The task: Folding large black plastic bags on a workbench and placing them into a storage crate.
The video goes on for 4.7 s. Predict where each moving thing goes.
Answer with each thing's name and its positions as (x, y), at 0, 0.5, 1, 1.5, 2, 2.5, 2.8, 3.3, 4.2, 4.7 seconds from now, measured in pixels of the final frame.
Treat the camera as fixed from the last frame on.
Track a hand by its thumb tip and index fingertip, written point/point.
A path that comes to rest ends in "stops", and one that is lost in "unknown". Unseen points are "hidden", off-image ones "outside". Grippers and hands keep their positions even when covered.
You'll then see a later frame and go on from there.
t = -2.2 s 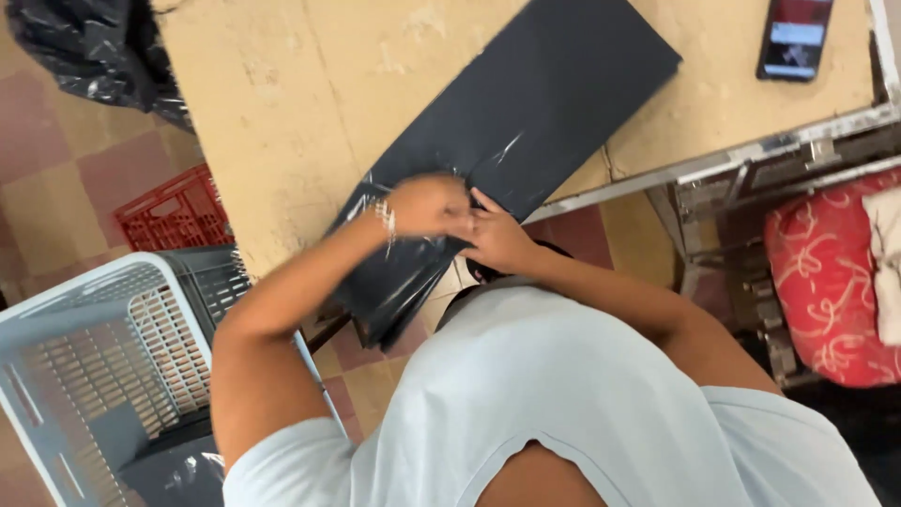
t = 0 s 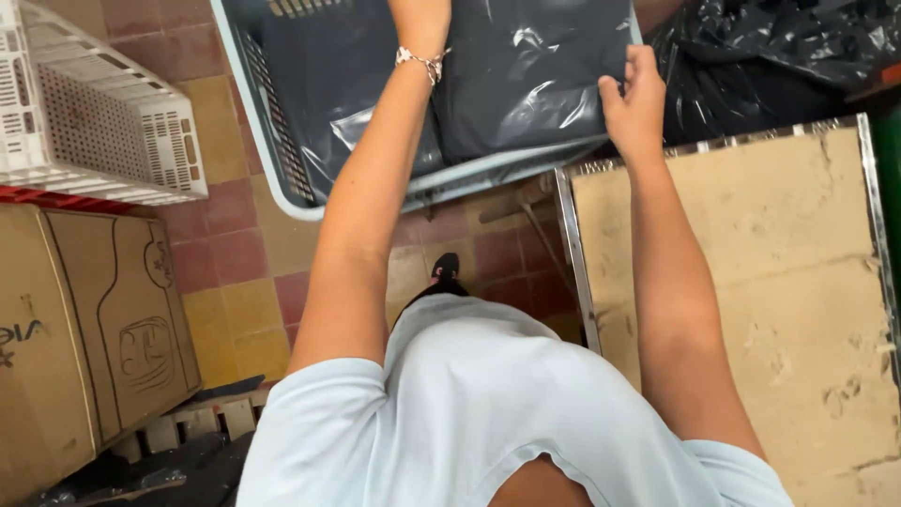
black plastic bag stack: (532, 68) (490, 56) (493, 75) stops
right hand: (606, 80)/(614, 60) (548, 87)/(557, 66) (533, 68)/(536, 47) (626, 240)/(625, 231) (686, 427)/(693, 420) outside outside outside outside outside

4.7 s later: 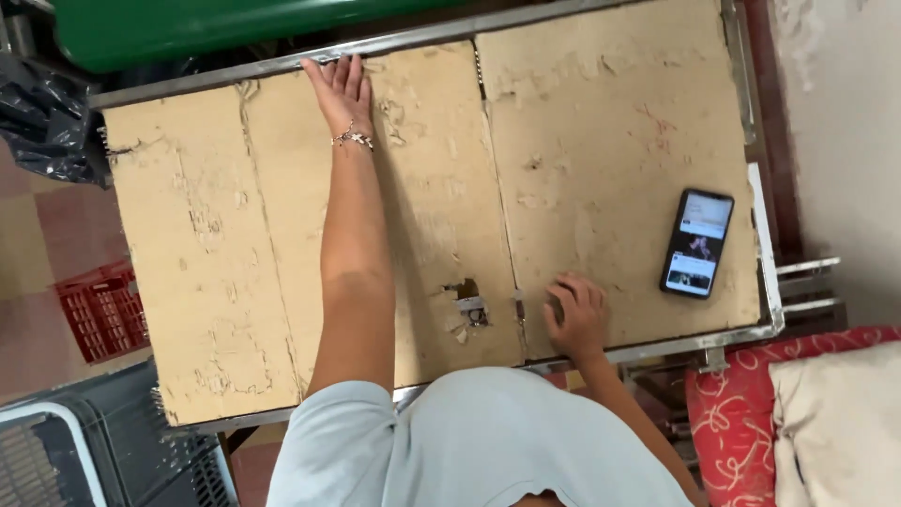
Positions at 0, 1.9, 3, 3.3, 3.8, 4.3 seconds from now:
black plastic bag stack: hidden (368, 191) (409, 204) (405, 215) (404, 193) (400, 141)
left hand: (302, 64)/(335, 59) (139, 159)/(78, 120) (255, 366)/(234, 367) (416, 357)/(405, 325) (376, 276)/(364, 238) (334, 152)/(307, 111)
right hand: (549, 301)/(550, 288) (626, 101)/(618, 104) (608, 299)/(626, 292) (420, 370)/(412, 329) (414, 286)/(411, 247) (442, 132)/(450, 85)

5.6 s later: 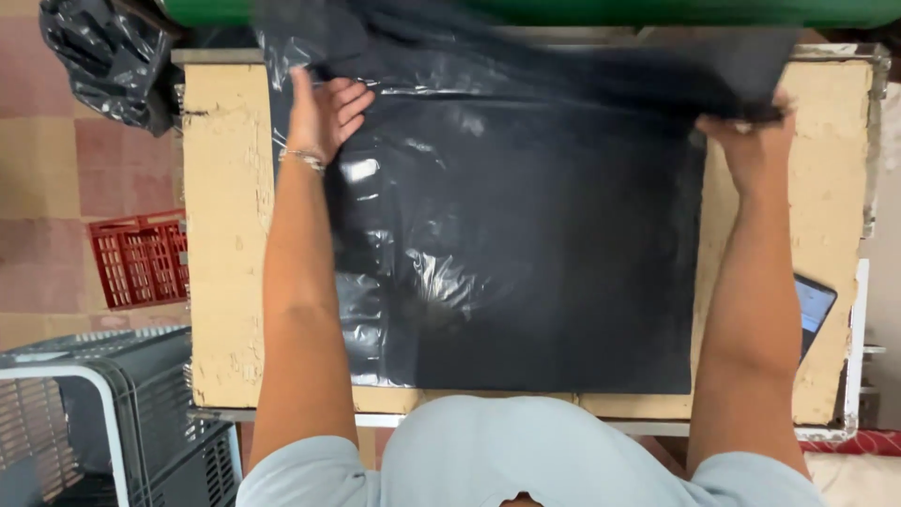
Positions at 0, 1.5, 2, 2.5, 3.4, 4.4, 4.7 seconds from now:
black plastic bag stack: (507, 190) (505, 221) (516, 305) (510, 295) (524, 277) (513, 366) (576, 341)
left hand: (291, 71)/(351, 77) (298, 98)/(289, 89) (291, 306)/(296, 297) (341, 362)/(338, 346) (498, 273)/(501, 230) (474, 350)/(469, 350) (452, 266)/(479, 298)

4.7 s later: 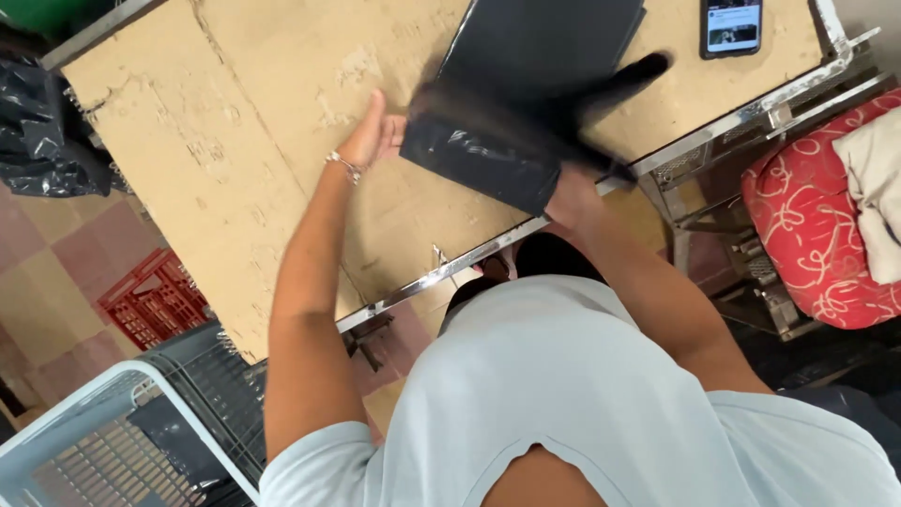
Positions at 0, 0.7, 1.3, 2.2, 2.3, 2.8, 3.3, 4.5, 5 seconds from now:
black plastic bag stack: (528, 99) (529, 85) (518, 121) (148, 490) (166, 470) (203, 425) (201, 459) hidden hidden
left hand: (377, 92)/(427, 124) (436, 126)/(426, 141) (480, 73)/(459, 47) outside outside (206, 470)/(208, 473) (228, 423)/(175, 447) (438, 206)/(417, 191) (451, 178)/(441, 172)
right hand: (521, 171)/(506, 161) (559, 162)/(555, 169) (575, 150)/(581, 125) (125, 451)/(113, 447) (149, 428)/(136, 421) (191, 392)/(183, 381) (131, 485)/(117, 473) (575, 150)/(572, 125) (609, 129)/(603, 117)

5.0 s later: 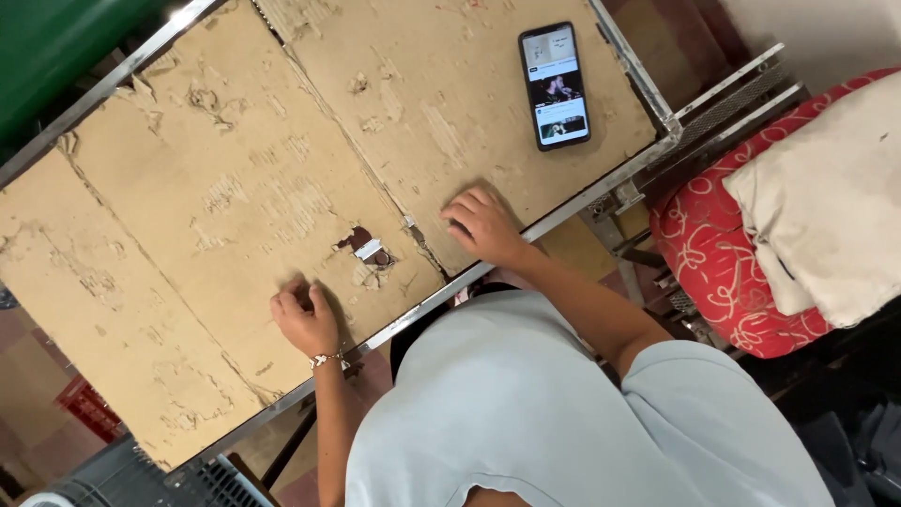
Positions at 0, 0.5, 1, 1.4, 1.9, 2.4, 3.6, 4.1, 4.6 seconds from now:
left hand: (314, 286)/(301, 283) (307, 282)/(299, 288) (305, 280)/(301, 286) (304, 280)/(301, 288) (304, 281)/(302, 288) (305, 282)/(302, 290) (251, 234)/(250, 243) (153, 145)/(162, 150) (52, 109)/(96, 98)
right hand: (449, 228)/(443, 216) (584, 140)/(563, 125) (585, 110)/(552, 95) (613, 119)/(588, 109) (584, 119)/(557, 109) (587, 118)/(561, 102) (590, 120)/(567, 111) (574, 120)/(542, 98) (576, 121)/(549, 102)

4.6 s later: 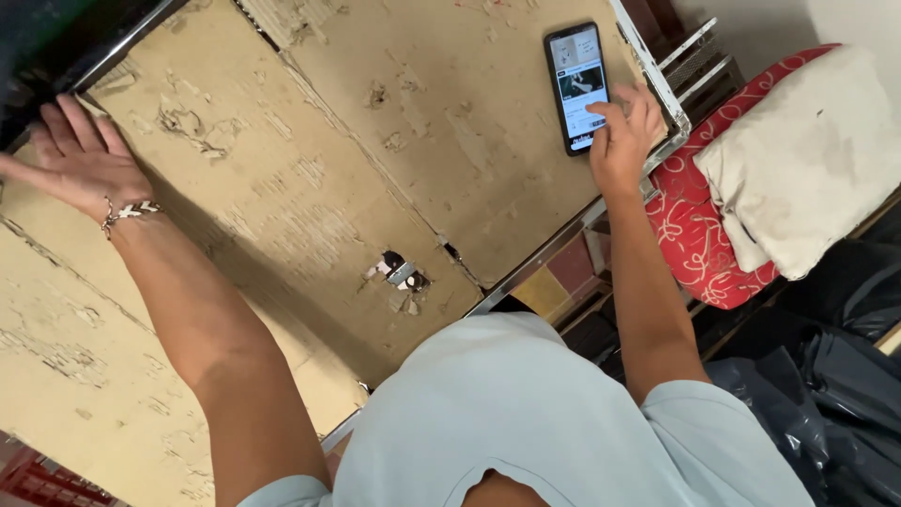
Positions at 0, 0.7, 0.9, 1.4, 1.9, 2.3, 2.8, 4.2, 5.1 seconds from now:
black plastic bag stack: (49, 42) (225, 258) (310, 340) (403, 462) (407, 492) (211, 256) (194, 212) (253, 249) (236, 169)
left hand: outside/(28, 129) (204, 414)/(206, 374) (277, 490)/(270, 450) outside outside outside (187, 433)/(170, 441) (302, 315)/(255, 292) (158, 196)/(96, 173)
right hand: (613, 129)/(589, 111) (513, 191)/(513, 165) (501, 160)/(496, 140) (564, 298)/(559, 240) (763, 474)/(733, 465) (418, 76)/(429, 92) (455, 165)/(468, 150) (352, 289)/(322, 246) outside

